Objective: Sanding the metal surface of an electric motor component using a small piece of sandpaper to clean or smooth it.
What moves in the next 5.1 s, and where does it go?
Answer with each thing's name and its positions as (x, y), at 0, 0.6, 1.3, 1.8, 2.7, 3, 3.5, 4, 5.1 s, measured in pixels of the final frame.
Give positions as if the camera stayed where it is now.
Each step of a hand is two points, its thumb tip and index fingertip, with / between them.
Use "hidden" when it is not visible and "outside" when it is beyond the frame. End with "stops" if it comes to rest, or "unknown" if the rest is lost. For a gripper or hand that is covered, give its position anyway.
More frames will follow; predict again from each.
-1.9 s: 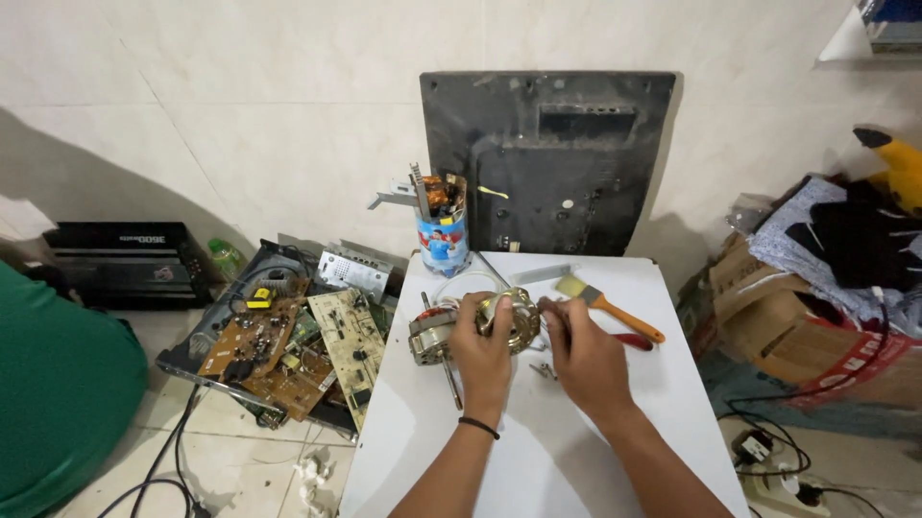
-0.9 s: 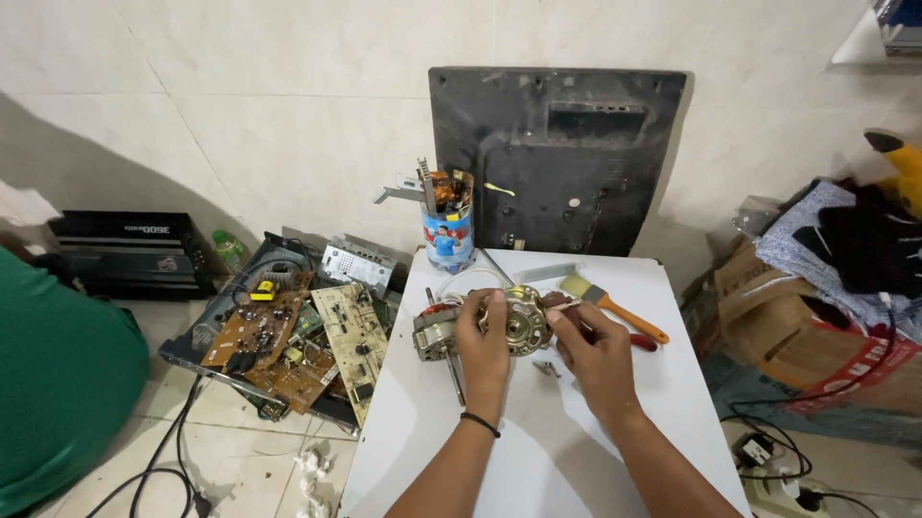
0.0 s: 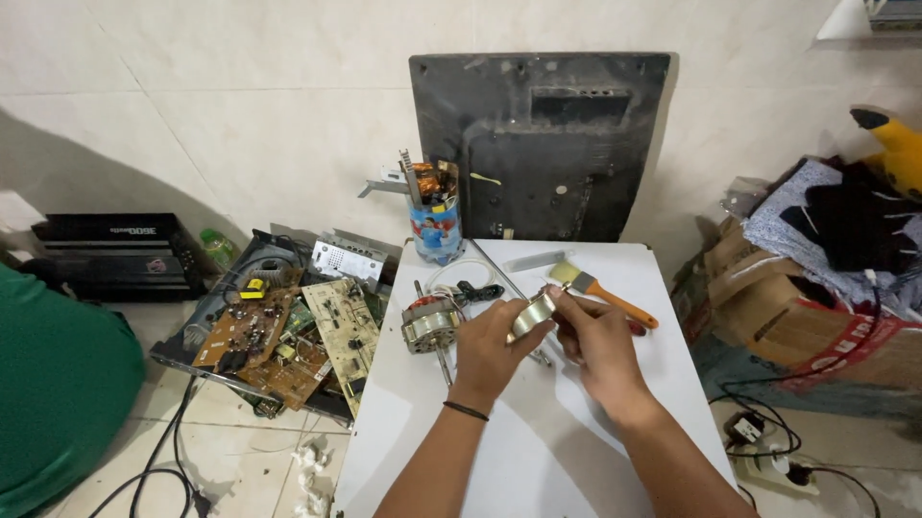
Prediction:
brass-colored motor end cover with pin: (530, 317) (489, 295) (515, 312) (502, 311) (500, 312) (495, 311) (498, 311) (481, 311) (518, 344)
folded reddish-brown sandpaper: (559, 302) (552, 289) (548, 296) (542, 299) (578, 284) (566, 294) (575, 294) (548, 296) (534, 304)
left hand: (552, 322)/(528, 308) (495, 289)/(475, 286) (529, 301)/(509, 295) (503, 291)/(489, 288) (489, 287)/(485, 292) (483, 284)/(480, 289) (506, 296)/(493, 303) (476, 289)/(469, 305) (524, 321)/(518, 343)
right hand: (551, 291)/(552, 317) (554, 295)/(558, 271) (552, 297)/(550, 282) (540, 306)/(538, 291) (590, 288)/(587, 276) (543, 298)/(543, 313) (552, 295)/(542, 295) (561, 297)/(544, 294) (534, 301)/(535, 298)

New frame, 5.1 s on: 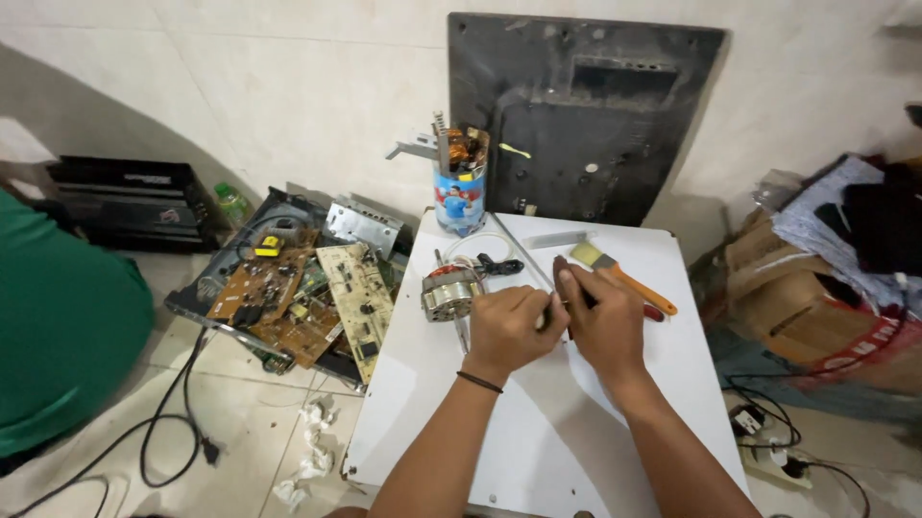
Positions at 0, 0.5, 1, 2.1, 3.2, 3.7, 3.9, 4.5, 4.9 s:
brass-colored motor end cover with pin: (545, 317) (526, 304) (518, 296) (530, 283) (536, 280) (521, 271) (530, 284) (554, 301) (560, 302)
folded reddish-brown sandpaper: (562, 278) (553, 280) (596, 267) (609, 276) (613, 271) (594, 268) (579, 270) stops
left hand: (553, 293)/(544, 316) (537, 280)/(530, 297) (505, 269)/(510, 293) (544, 272)/(535, 242) (547, 279)/(538, 263) (527, 265)/(536, 252) (533, 267)/(547, 261) (563, 295)/(580, 297) (582, 308)/(589, 312)
right hand: (563, 274)/(563, 272) (551, 283)/(550, 277) (612, 269)/(602, 265) (582, 268)/(584, 301) (601, 261)/(583, 283) (597, 274)/(601, 247) (585, 277)/(586, 250) (590, 272)/(588, 258) (593, 275)/(587, 271)

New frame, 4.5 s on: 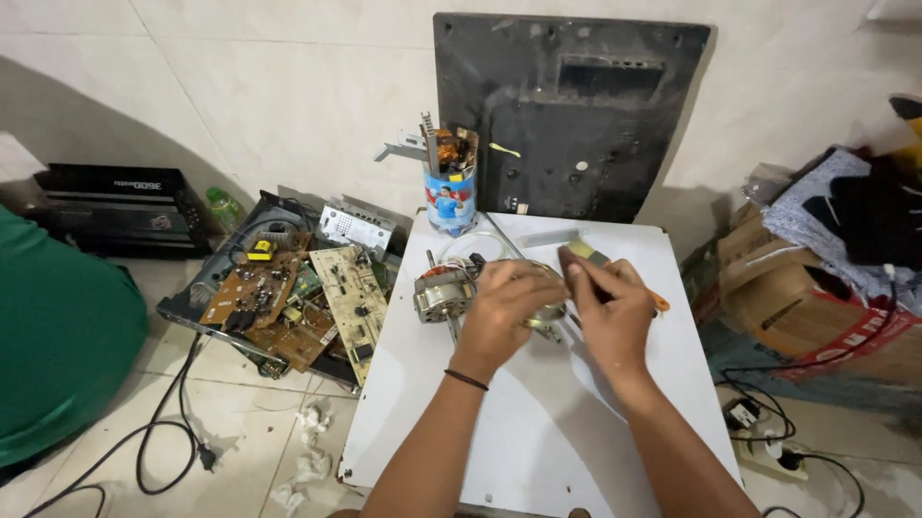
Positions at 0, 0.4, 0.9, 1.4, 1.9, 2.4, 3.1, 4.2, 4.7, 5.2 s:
brass-colored motor end cover with pin: (542, 299) (547, 301) (551, 304) (511, 273) (517, 285) (519, 286) (529, 294) (507, 282) stops
folded reddish-brown sandpaper: (569, 266) (573, 270) (586, 266) (596, 259) (558, 271) (553, 272) (568, 263) (592, 266) (578, 269) (562, 260)
left hand: (550, 293)/(567, 295) (569, 306)/(576, 310) (561, 296)/(574, 304) (512, 262)/(504, 250) (523, 269)/(525, 248) (520, 269)/(524, 250) (536, 279)/(542, 261) (511, 267)/(509, 246) (506, 264)/(498, 243) (499, 261)/(492, 241)
right hand: (577, 270)/(574, 257) (581, 274)/(575, 270) (591, 266)/(591, 257) (602, 267)/(604, 260) (561, 279)/(565, 277) (556, 274)/(559, 275) (569, 266)/(571, 271) (605, 262)/(610, 247) (591, 279)/(581, 245) (568, 278)/(562, 276)

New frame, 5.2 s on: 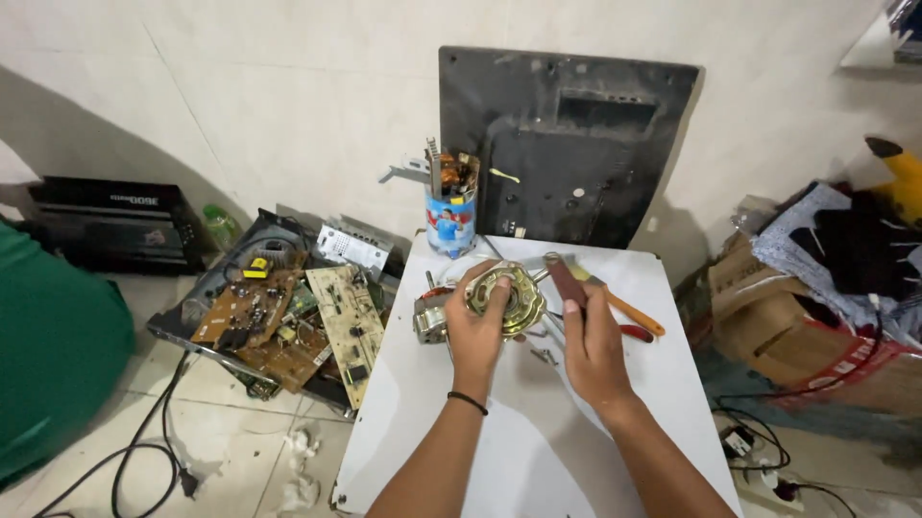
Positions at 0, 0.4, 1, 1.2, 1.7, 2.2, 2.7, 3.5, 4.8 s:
brass-colored motor end cover with pin: (506, 298) (508, 301) (507, 295) (513, 308) (518, 305) (515, 308) (500, 296) (499, 301) (525, 310)
folded reddish-brown sandpaper: (565, 282) (553, 286) (552, 286) (548, 285) (552, 286) (549, 285) (548, 291) (576, 291) (576, 286)
left hand: (503, 282)/(496, 262) (508, 279)/(502, 261) (512, 283)/(505, 264) (511, 290)/(509, 272) (517, 288)/(517, 267) (516, 288)/(516, 269) (515, 287)/(510, 266) (496, 280)/(494, 260) (535, 296)/(541, 291)
right hand: (571, 300)/(564, 298) (563, 301)/(556, 310) (554, 302)/(561, 311) (551, 301)/(557, 315) (554, 303)/(563, 320) (555, 300)/(561, 313) (553, 304)/(557, 314) (581, 305)/(575, 304) (573, 301)/(578, 305)

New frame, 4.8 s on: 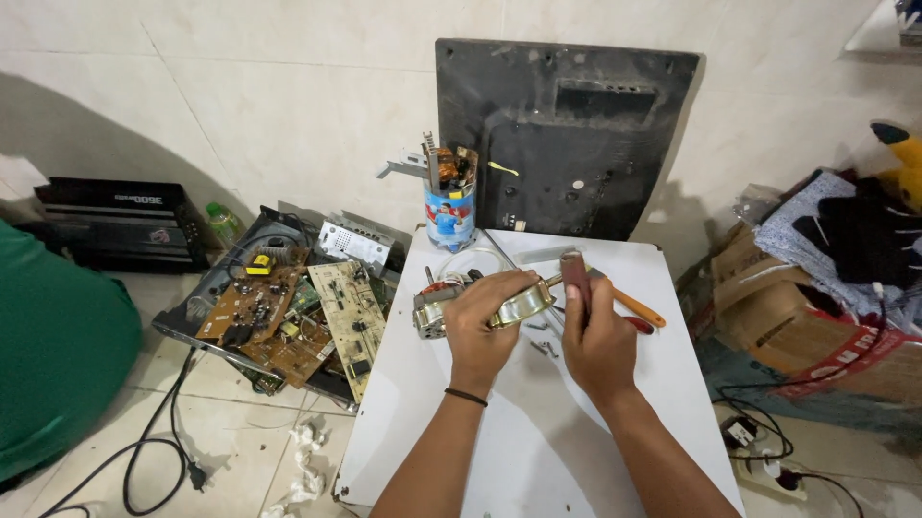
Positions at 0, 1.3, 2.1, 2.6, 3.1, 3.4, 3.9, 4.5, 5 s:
brass-colored motor end cover with pin: (523, 302) (526, 308) (528, 303) (520, 298) (502, 292) (507, 293) (516, 297) (492, 291) (511, 295)
folded reddish-brown sandpaper: (575, 278) (568, 284) (575, 276) (575, 274) (598, 275) (585, 277) (569, 278) (585, 277) (568, 280)
left hand: (533, 288)/(539, 283) (532, 288)/(544, 286) (535, 294)/(542, 284) (534, 295)/(533, 272) (516, 278)/(500, 261) (520, 278)/(504, 260) (527, 282)/(514, 260) (503, 273)/(488, 255) (520, 280)/(506, 255)
right hand: (572, 293)/(578, 297) (567, 296)/(572, 312) (574, 293)/(585, 305) (575, 289)/(584, 301) (594, 289)/(597, 292) (579, 289)/(587, 287) (574, 291)/(582, 299) (582, 286)/(586, 291) (569, 294)/(574, 302)

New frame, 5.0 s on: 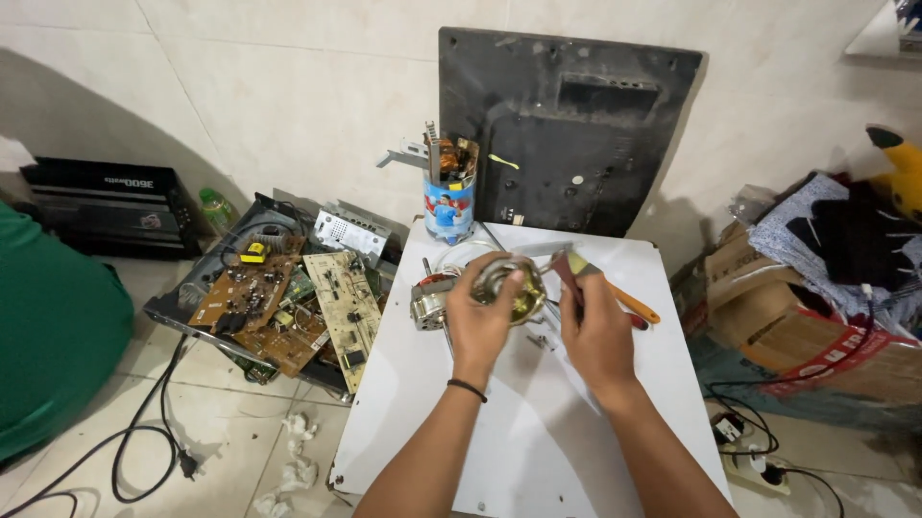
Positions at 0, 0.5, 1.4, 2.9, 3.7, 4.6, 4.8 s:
folded reddish-brown sandpaper: (566, 275) (581, 272) (581, 273) (577, 276) (612, 270) (600, 281) (596, 287)
left hand: (519, 274)/(506, 249) (530, 280)/(517, 259) (533, 281)/(525, 259) (535, 286)/(529, 267) (517, 292)/(515, 277) (499, 272)/(497, 266) (497, 271)/(495, 266)
right hand: (567, 289)/(572, 296) (572, 280)/(581, 288) (585, 275)/(563, 292) (580, 280)/(577, 315) (622, 264)/(599, 286) (619, 269)/(577, 277) (616, 270)/(582, 289)

